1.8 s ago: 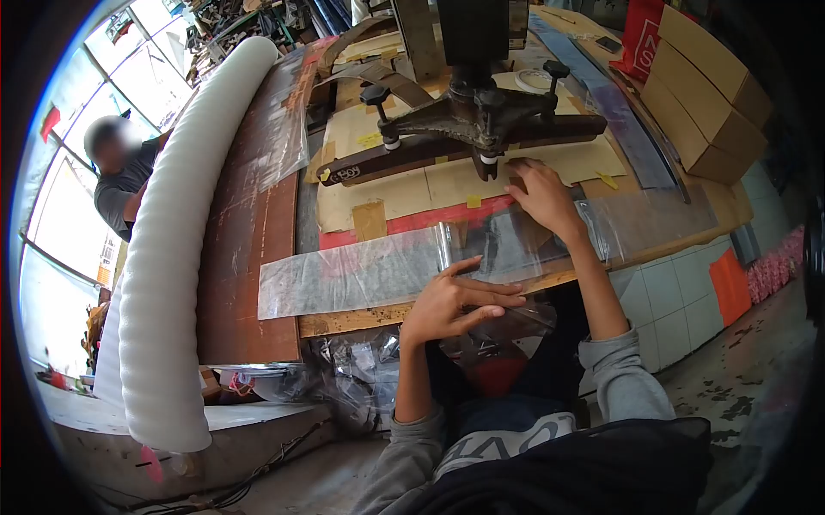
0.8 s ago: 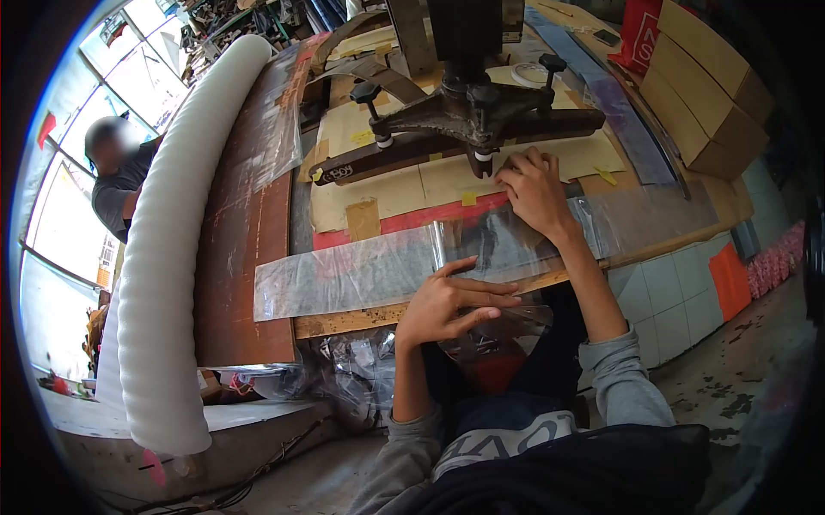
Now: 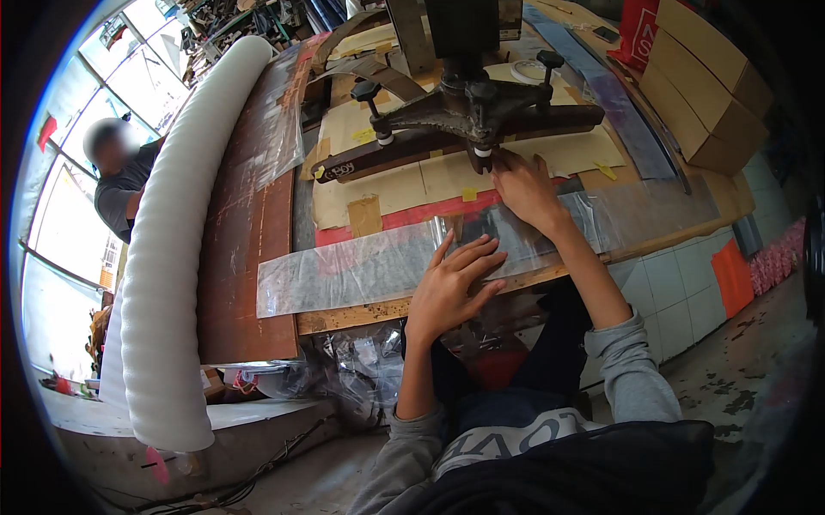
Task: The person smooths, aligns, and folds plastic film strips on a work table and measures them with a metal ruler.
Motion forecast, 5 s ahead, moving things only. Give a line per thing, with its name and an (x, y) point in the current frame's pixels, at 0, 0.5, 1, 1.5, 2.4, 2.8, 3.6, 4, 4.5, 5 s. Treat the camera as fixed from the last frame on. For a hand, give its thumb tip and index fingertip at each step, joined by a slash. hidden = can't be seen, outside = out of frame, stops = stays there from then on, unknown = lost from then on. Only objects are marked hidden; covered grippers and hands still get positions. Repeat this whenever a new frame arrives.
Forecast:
left hand: (502, 284)/(503, 254) (498, 273)/(497, 252) (496, 270)/(496, 250) (487, 263)/(495, 244) (494, 267)/(491, 230) stops
right hand: (496, 175)/(494, 158) (496, 173)/(497, 166) (510, 212)/(512, 189) (506, 210)/(511, 187) (502, 198)/(502, 178) stops

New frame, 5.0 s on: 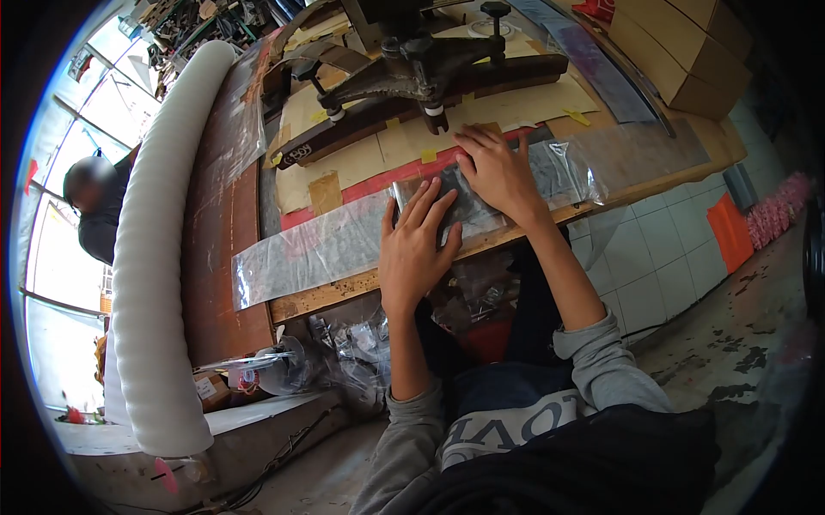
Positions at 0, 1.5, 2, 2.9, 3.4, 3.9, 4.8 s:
clear plastic film sleeve: (470, 206) (470, 190) stops
right hand: (462, 156)/(461, 138) (499, 186)/(498, 182) (504, 190)/(502, 188) (504, 192)/(502, 186) (504, 191)/(502, 188) (504, 190)/(501, 187) (515, 180)/(509, 179)

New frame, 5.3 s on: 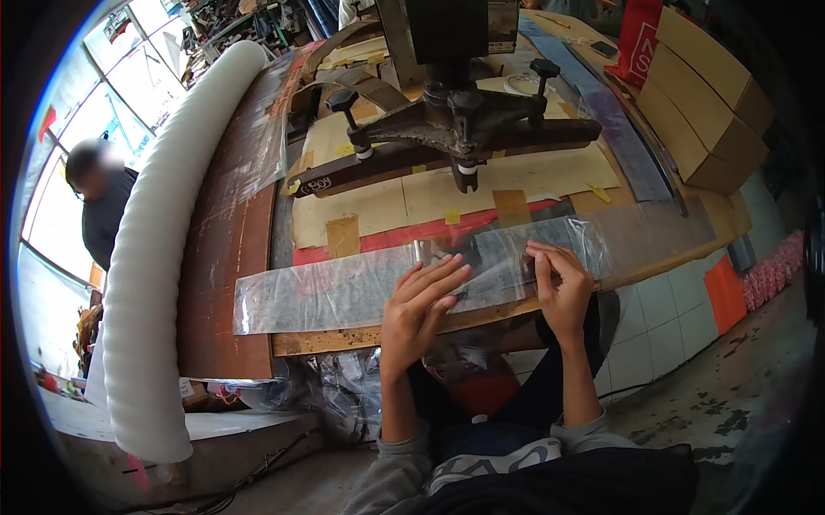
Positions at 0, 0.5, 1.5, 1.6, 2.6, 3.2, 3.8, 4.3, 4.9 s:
clear plastic film sleeve: (496, 264) (491, 264) (501, 231) (503, 231) (465, 237) (258, 274) (239, 275) (237, 235) (255, 179)
left hand: (457, 295)/(464, 268) (467, 368)/(481, 341) (476, 385)/(490, 361) unknown
right hand: (541, 254)/(533, 249) (544, 238)/(542, 219) (556, 163)/(552, 173) (558, 163)/(554, 172) (498, 162)/(505, 174) (229, 177)/(238, 179) (308, 201)/(311, 190) (420, 274)/(410, 263) (476, 268)/(467, 257)

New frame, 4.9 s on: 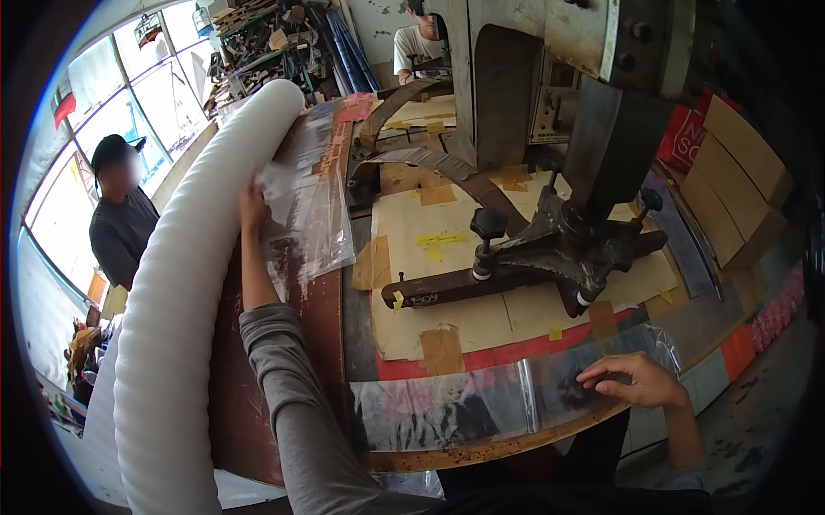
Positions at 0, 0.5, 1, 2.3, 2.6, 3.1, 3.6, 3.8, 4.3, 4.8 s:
clear plastic film sleeve: (294, 245) (293, 234) (306, 247) (307, 248) (297, 245) (276, 385) (274, 392) (264, 392) (287, 312) (287, 312)
long translucent plastic strip: (552, 390) (552, 390) (552, 390) (552, 390) (552, 390) (552, 390) (552, 390) (552, 390) (552, 390) (569, 376)
left hand: (254, 190)/(254, 170) (255, 177)/(256, 166) (305, 203)/(295, 186) (305, 201)/(295, 189) (292, 150)/(280, 138) (282, 503)/(274, 498) (293, 485)/(300, 482) (236, 495)/(237, 491) (265, 493)/(239, 492) (558, 383)/(551, 347)
right hand: (595, 392)/(583, 379) (586, 381)/(574, 370) (586, 369)/(574, 357) (532, 400)/(533, 351) (529, 400)/(532, 348) (532, 390)/(538, 352) (528, 392)/(539, 352) (527, 391)/(538, 351) (536, 391)/(544, 358) (665, 354)/(678, 328)

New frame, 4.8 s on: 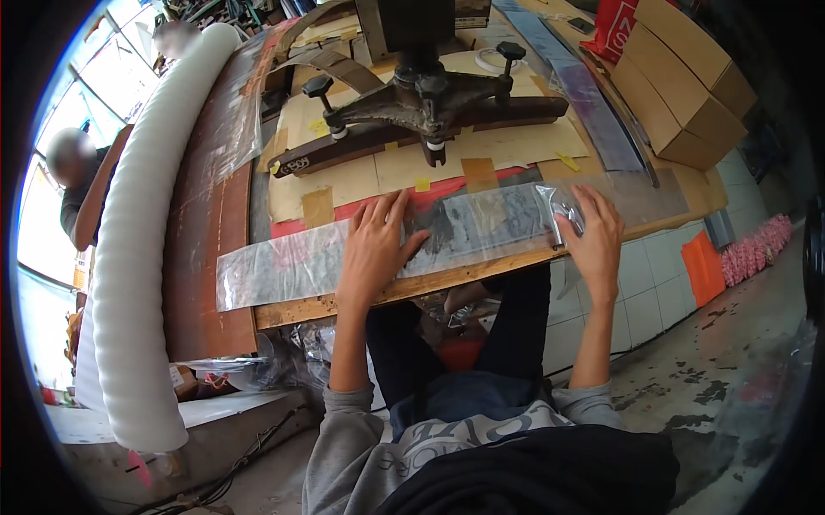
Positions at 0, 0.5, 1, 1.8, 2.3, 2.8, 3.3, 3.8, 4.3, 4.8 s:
long translucent plastic strip: (445, 232) (431, 237) (429, 235) (422, 251) stops
left hand: (420, 231)/(405, 193) (450, 239)/(453, 189) (483, 247)/(482, 239) (521, 314)/(480, 266) (467, 299)/(448, 256) (451, 260)/(427, 216) (441, 238)/(429, 207) (428, 224)/(420, 205) (437, 240)/(431, 215) (433, 241)/(425, 217)
right hand: (558, 214)/(573, 187) (510, 224)/(511, 182) (609, 326)/(609, 319) (448, 209)/(429, 189) (499, 226)/(488, 209) (496, 259)/(481, 237) (496, 246)/(483, 223) (491, 239)/(483, 218) (487, 230)/(482, 208) (481, 227)/(475, 206)

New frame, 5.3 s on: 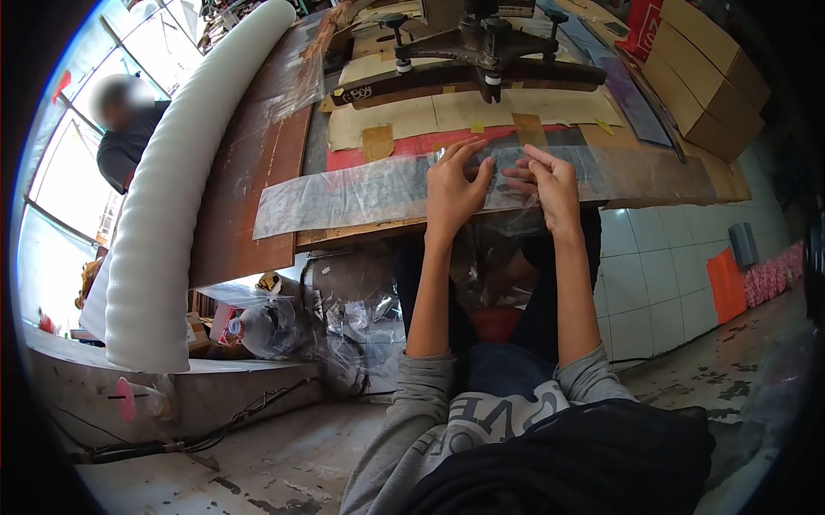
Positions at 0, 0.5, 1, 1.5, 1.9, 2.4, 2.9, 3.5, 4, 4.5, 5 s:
long translucent plastic strip: (474, 184) (480, 179) (476, 179) (477, 178) (479, 175) (480, 173) (477, 172) (487, 168) (491, 167) (497, 171) (493, 176)
left hand: (489, 160)/(484, 142) (478, 159)/(479, 143) (476, 156)/(477, 142) (471, 151)/(472, 142) (474, 152)/(473, 141) (476, 153)/(474, 141) (476, 156)/(475, 142) (478, 153)/(478, 141) (476, 150)/(476, 135) (493, 150)/(489, 127) (496, 147)/(486, 129)

